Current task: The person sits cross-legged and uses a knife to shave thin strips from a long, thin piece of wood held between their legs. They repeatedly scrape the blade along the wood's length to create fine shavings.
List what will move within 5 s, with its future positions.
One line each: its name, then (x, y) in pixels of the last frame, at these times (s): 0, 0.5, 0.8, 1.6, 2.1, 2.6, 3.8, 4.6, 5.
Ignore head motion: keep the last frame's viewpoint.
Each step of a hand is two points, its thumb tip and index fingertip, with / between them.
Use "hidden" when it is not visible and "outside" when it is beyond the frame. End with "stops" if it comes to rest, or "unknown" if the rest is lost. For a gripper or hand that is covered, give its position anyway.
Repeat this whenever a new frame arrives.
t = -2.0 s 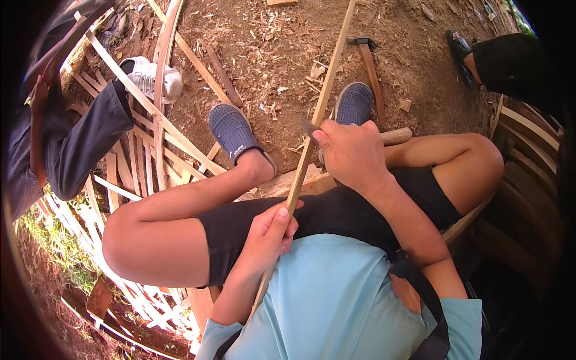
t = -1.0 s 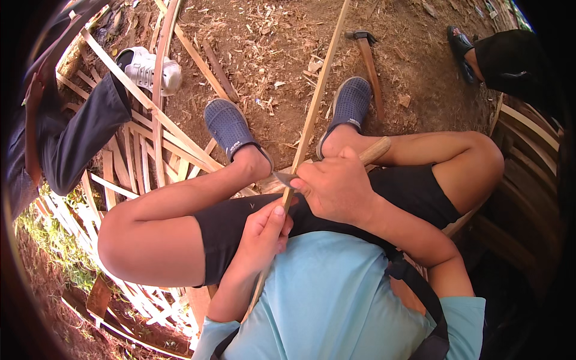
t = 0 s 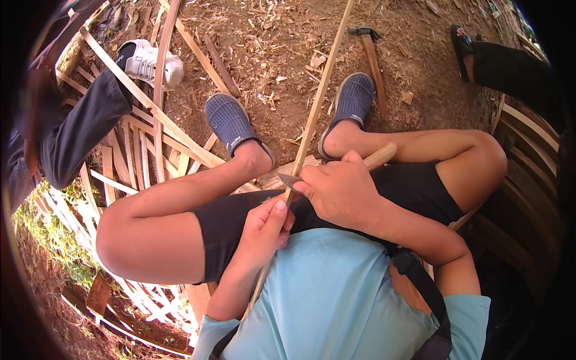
long thin wooden strip: (311, 124) (320, 105) (329, 96) (325, 89) (324, 104) (280, 91) (177, 18) outside outside
curved knife with wooden handle: (337, 171) (343, 164) (349, 153) (348, 156) (351, 156) (288, 181) (305, 205) (306, 201) (462, 218)
left hand: (284, 203)/(299, 199) (291, 196)/(307, 194) (291, 194)/(307, 202) (285, 199)/(298, 197) (286, 204)/(300, 201) (247, 185)/(259, 189) (145, 97)/(152, 132) outside outside
right hand: (302, 184)/(317, 186) (306, 167)/(319, 170) (313, 152)/(325, 155) (311, 157)/(324, 161) (314, 164)/(328, 168) (220, 228)/(235, 218) (330, 214)/(312, 229) (317, 189)/(292, 188) (460, 247)/(505, 245)

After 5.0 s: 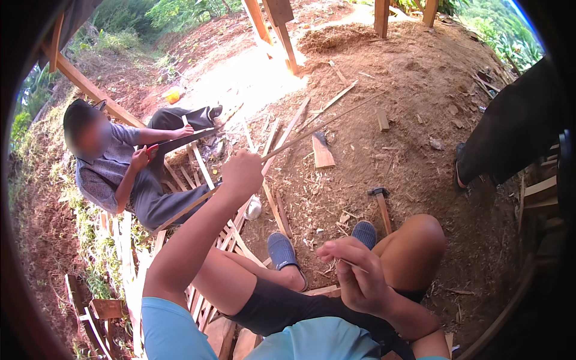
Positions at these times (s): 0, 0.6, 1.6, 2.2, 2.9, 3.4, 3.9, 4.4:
long thin wooden strip: (268, 157) (297, 212) (297, 205) (310, 176) (246, 111) (225, 108) (265, 119) (241, 99)
curved knife with wooden handle: (353, 266) (338, 196) (374, 180) (457, 57) (376, 67) (334, 92) (315, 140) (329, 139)
left hand: (258, 168)/(253, 168) (274, 231)/(283, 244) (289, 226)/(292, 237) (282, 225)/(297, 239) (243, 131)/(260, 138) (223, 140)/(239, 140) (258, 142)/(271, 144) (222, 139)/(251, 140)
right hand: (333, 266)/(325, 247) (336, 160)/(332, 158) (367, 181)/(368, 185) (455, 69)/(453, 66) (368, 98)/(368, 90) (337, 85)/(326, 86) (301, 130)/(301, 136) (325, 103)/(316, 110)

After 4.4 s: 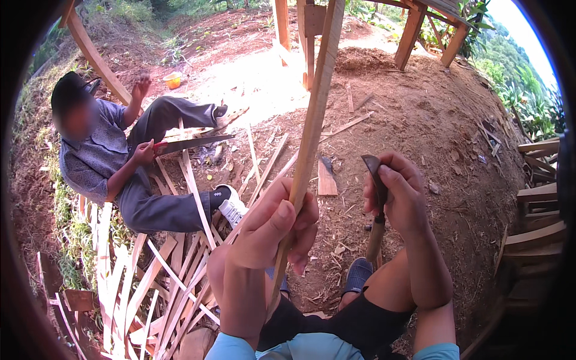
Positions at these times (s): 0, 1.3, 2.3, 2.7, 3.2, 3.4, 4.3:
long thin wooden strip: (308, 148) (321, 181) (314, 192) (328, 186) (327, 181) (329, 190) (308, 178)
curved knife with wooden handle: (380, 205) (358, 228) (374, 215) (352, 210) (336, 218) (354, 213) (360, 228)
left hand: (281, 199)/(309, 200) (310, 218)/(330, 225) (305, 226)/(323, 234) (320, 229)/(333, 239) (316, 230)/(333, 243) (316, 230)/(334, 243) (300, 226)/(317, 242)
right hand: (383, 166)/(372, 170) (325, 208)/(325, 216) (344, 205)/(352, 196) (329, 208)/(337, 195) (326, 202)/(333, 201) (337, 197)/(342, 200) (338, 237)/(340, 198)

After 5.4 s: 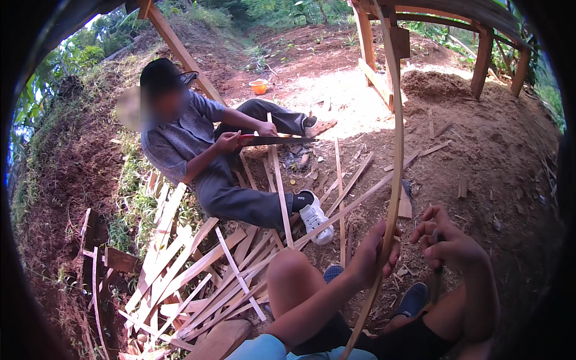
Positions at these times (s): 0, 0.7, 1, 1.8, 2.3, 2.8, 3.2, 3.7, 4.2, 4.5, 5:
long thin wooden strip: (396, 189) (398, 190) (400, 192) (409, 200) (379, 164) (361, 150) (417, 195) (404, 189) (398, 198) stops
curved knife with wooden handle: (437, 256) (424, 238) (423, 239) (449, 226) (440, 237) (448, 252) (440, 246) (422, 239) (426, 227) (424, 227) (413, 232)
left hand: (380, 220)/(397, 234) (385, 225)/(397, 240) (388, 228)/(398, 244) (397, 241)/(402, 256) (370, 192)/(384, 203) (352, 174)/(374, 182) (397, 235)/(405, 249) (389, 233)/(396, 245) (386, 233)/(392, 248) (386, 234)/(393, 251) (386, 240)/(390, 255)
right hand: (424, 251)/(424, 220) (413, 222)/(408, 227) (410, 223)/(406, 234) (443, 194)/(442, 207) (428, 222)/(428, 214) (436, 242)/(438, 216) (427, 246)/(429, 226) (410, 243)/(405, 220) (414, 222)/(409, 201) (416, 231)/(410, 209) (413, 233)/(408, 221)

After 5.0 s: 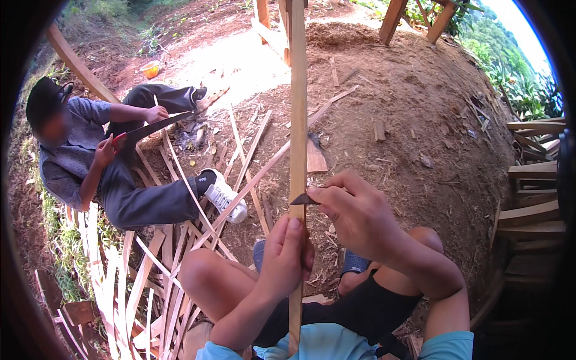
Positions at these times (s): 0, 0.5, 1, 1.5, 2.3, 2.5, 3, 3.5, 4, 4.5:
long thin wooden strip: (298, 166) (295, 164) (312, 171) (308, 171) (316, 173) (300, 166) (322, 172) (322, 177) (330, 166) (321, 166)
curved knife with wooden handle: (328, 202) (327, 205) (353, 174) (349, 152) (356, 160) (335, 215) (358, 191) (357, 178) (359, 185) (353, 196)
left hand: (295, 219)/(307, 234) (289, 214)/(304, 232) (301, 223)/(312, 243) (299, 226)/(309, 245) (307, 228)/(316, 247) (293, 221)/(307, 240) (309, 230)/(318, 251) (312, 230)/(319, 251) (318, 234)/(324, 252) (312, 235)/(320, 254)
right hand: (328, 203)/(318, 190) (327, 208)/(318, 197) (344, 176)/(338, 163) (340, 162)/(338, 147) (348, 160)/(342, 146) (330, 218)/(321, 205) (347, 191)/(341, 175) (350, 185)/(345, 172) (349, 196)/(347, 183) (349, 197)/(351, 188)

